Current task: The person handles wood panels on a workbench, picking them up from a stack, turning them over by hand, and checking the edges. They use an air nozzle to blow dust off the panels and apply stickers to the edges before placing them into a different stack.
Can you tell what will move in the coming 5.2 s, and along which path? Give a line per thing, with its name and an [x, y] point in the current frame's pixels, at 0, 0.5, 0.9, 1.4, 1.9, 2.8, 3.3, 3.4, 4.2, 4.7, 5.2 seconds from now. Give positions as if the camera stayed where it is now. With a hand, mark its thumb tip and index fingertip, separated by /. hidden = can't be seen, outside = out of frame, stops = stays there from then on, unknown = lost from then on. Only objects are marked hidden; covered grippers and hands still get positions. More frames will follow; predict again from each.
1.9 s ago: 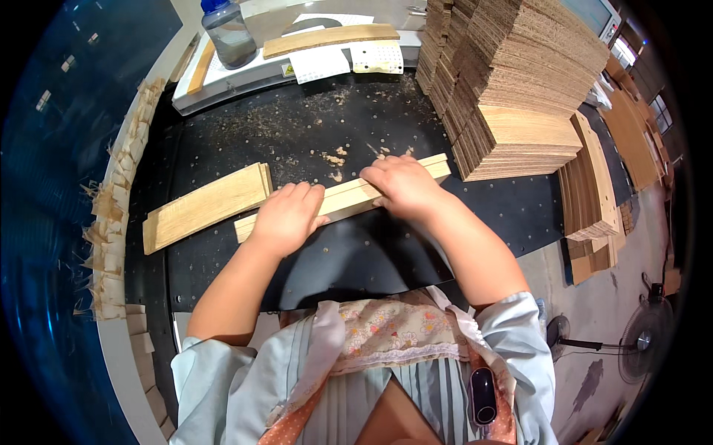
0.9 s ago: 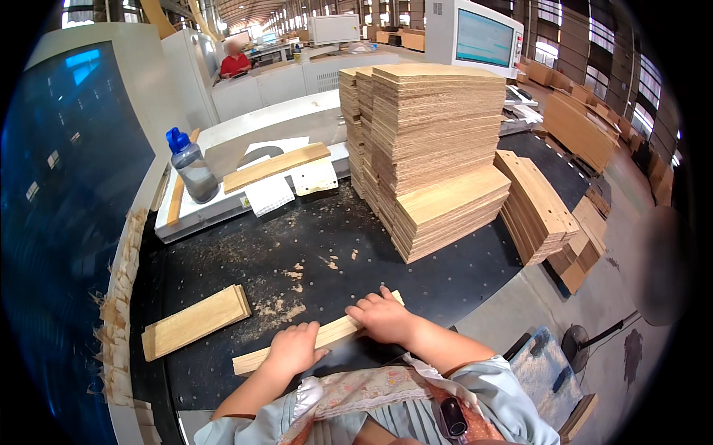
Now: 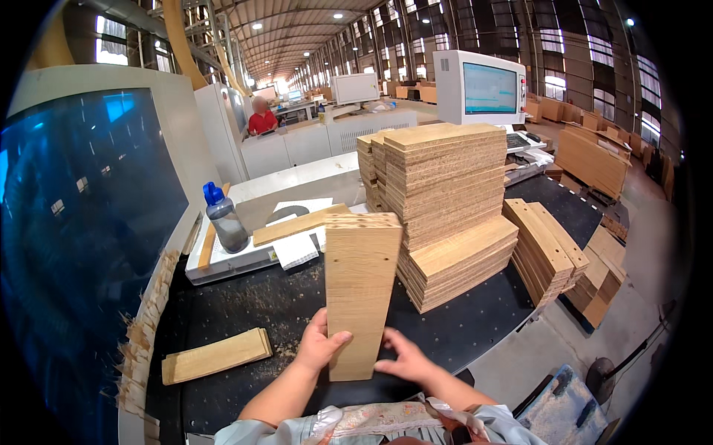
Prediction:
bundle of drilled wood panels: [360, 295] [342, 296] [369, 305] [402, 341] [387, 356] [373, 315] [320, 313] [316, 317] [336, 321] [351, 320] [348, 321]
left hand: [349, 334]/[344, 309] [346, 332]/[337, 307] [354, 334]/[352, 314] [374, 360]/[371, 342] [376, 363]/[390, 355] [343, 336]/[322, 299] [336, 347]/[344, 317] [330, 351]/[337, 314] [339, 380]/[346, 333] [361, 375]/[350, 330] [356, 378]/[349, 331]
right hand: [374, 363]/[378, 332] [364, 363]/[366, 344] [369, 382]/[367, 358] [424, 377]/[425, 371] [419, 399]/[418, 354] [402, 391]/[418, 340] [350, 394]/[363, 342] [356, 375]/[364, 332] [362, 308]/[368, 302] [372, 301]/[376, 294] [373, 303]/[374, 295]

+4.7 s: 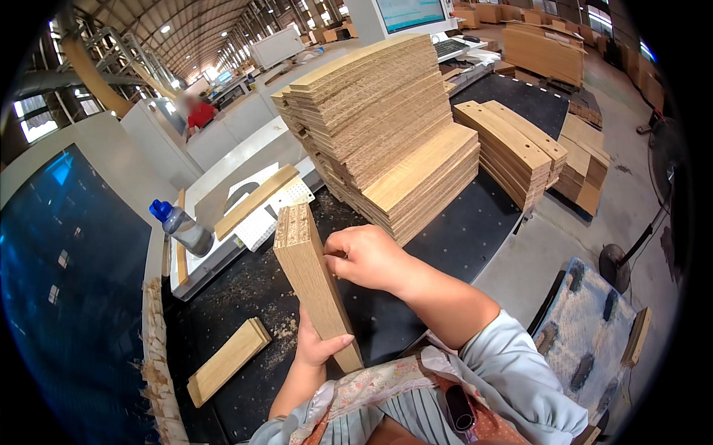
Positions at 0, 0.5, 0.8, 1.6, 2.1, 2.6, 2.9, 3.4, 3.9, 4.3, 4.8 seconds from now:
bundle of drilled wood panels: [315, 287] [314, 288] [313, 288] [284, 307] [308, 309] [317, 306] [317, 304] [322, 304] [320, 308] [326, 306] [335, 307]
left hand: [349, 338]/[325, 294] [345, 343]/[324, 296] [343, 339]/[323, 292] [292, 344]/[302, 297] [310, 342]/[325, 312] [319, 341]/[336, 313] [320, 342]/[338, 312] [326, 343]/[340, 313] [324, 349]/[337, 309] [340, 347]/[325, 299] [347, 350]/[320, 300]
right hand: [325, 262]/[328, 253] [327, 263]/[327, 255] [330, 256]/[329, 260] [291, 275]/[293, 268] [328, 279]/[327, 275] [341, 276]/[337, 272] [339, 275]/[334, 271] [340, 278]/[340, 270] [336, 277]/[337, 268] [338, 274]/[342, 269] [336, 269]/[330, 258]

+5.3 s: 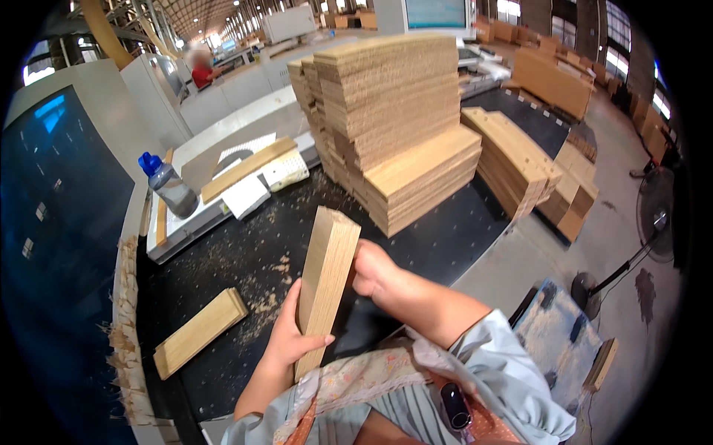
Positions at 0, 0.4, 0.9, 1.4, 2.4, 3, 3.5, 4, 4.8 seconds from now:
bundle of drilled wood panels: [325, 287] [281, 291] [283, 285] [312, 284] [276, 285] [288, 285] [298, 279] [294, 281] [305, 270]
left hand: [329, 341]/[301, 283] [282, 337]/[297, 297] [294, 327]/[293, 282] [312, 337]/[273, 275] [283, 338]/[294, 289] [288, 333]/[305, 300] [310, 317]/[299, 270] [299, 322]/[303, 279] [321, 317]/[275, 265]
right hand: [335, 240]/[322, 243] [309, 268]/[301, 258] [305, 249]/[305, 244] [326, 244]/[313, 245] [316, 266]/[310, 254] [316, 263]/[303, 254] [314, 247]/[316, 244] [317, 257]/[306, 247] [308, 238]/[301, 230]

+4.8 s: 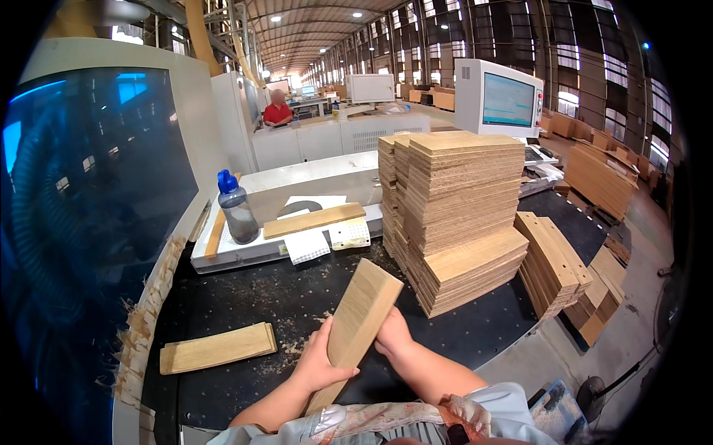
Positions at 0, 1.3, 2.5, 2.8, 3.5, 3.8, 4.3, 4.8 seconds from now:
bundle of drilled wood panels: [354, 328] [289, 325] [295, 323] [310, 325] [306, 328] [328, 318] [328, 327] [368, 301]
left hand: [355, 372]/[328, 317] [303, 369]/[320, 323] [320, 367]/[325, 328] [310, 367]/[325, 326] [321, 369]/[339, 326] [353, 368]/[348, 323] [361, 380]/[356, 339] [410, 363]/[412, 326]
right hand: [366, 302]/[360, 293] [342, 351]/[349, 314] [321, 385]/[335, 324] [355, 371]/[348, 317] [339, 379]/[345, 327] [339, 377]/[353, 322] [351, 391]/[362, 334] [398, 389]/[424, 330]

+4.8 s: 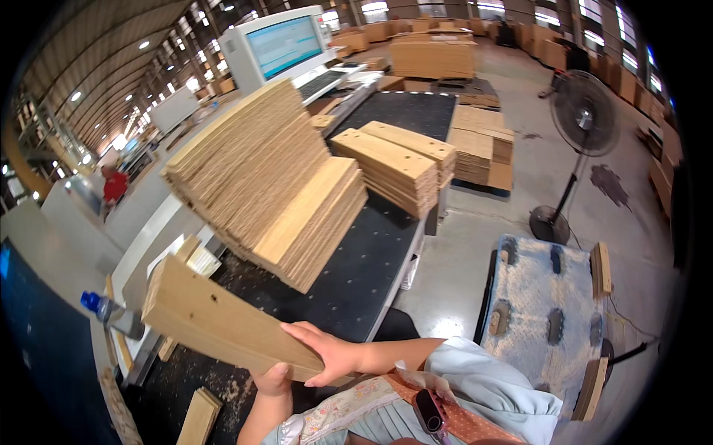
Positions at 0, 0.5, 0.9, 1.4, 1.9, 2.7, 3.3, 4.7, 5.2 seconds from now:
bundle of drilled wood panels: [228, 325] [447, 179] [418, 128] [404, 134] stops
drilled wood panel: [168, 347] [168, 347] [168, 347] [168, 347] [168, 347] [168, 347] [194, 324] [323, 383] [327, 380]
left hand: [281, 365]/[266, 327] [386, 334]/[378, 297] [381, 331]/[385, 305] [388, 328]/[384, 308] [390, 327]/[388, 307] [208, 361]/[205, 352] [175, 357]/[176, 359] outside outside
right hand: [309, 382]/[283, 321] [456, 233]/[473, 189] [432, 153]/[431, 124] [417, 152]/[414, 131] [413, 141]/[419, 117] [274, 330]/[266, 319] [225, 291]/[221, 283] [364, 328]/[334, 307] [352, 372]/[303, 365]

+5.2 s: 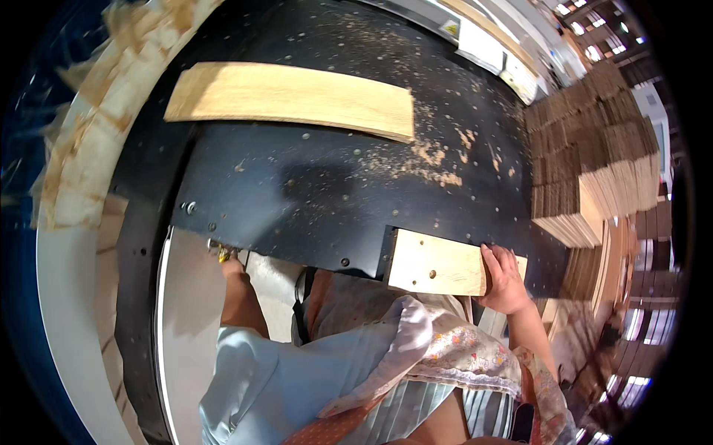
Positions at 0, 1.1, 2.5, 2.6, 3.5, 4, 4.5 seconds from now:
drilled wood panel: [457, 266] [443, 255] [447, 241] [444, 244] [442, 246] [440, 241] [439, 233]
yellow air nozzle with coiled hose: [224, 254] [241, 308] [462, 246] [435, 234] [358, 135] [209, 55] [374, 220]
left hand: [234, 250]/[229, 252] [263, 334]/[254, 330] [472, 286]/[467, 257] [455, 285]/[448, 251] [404, 198]/[374, 161] [229, 120]/[201, 105] [392, 269]/[378, 243]
right hand: [478, 295]/[486, 246] [461, 293]/[476, 248] [462, 281]/[466, 243] [463, 283]/[465, 244] [466, 284]/[468, 246] [463, 284]/[463, 243] [460, 272]/[465, 231]

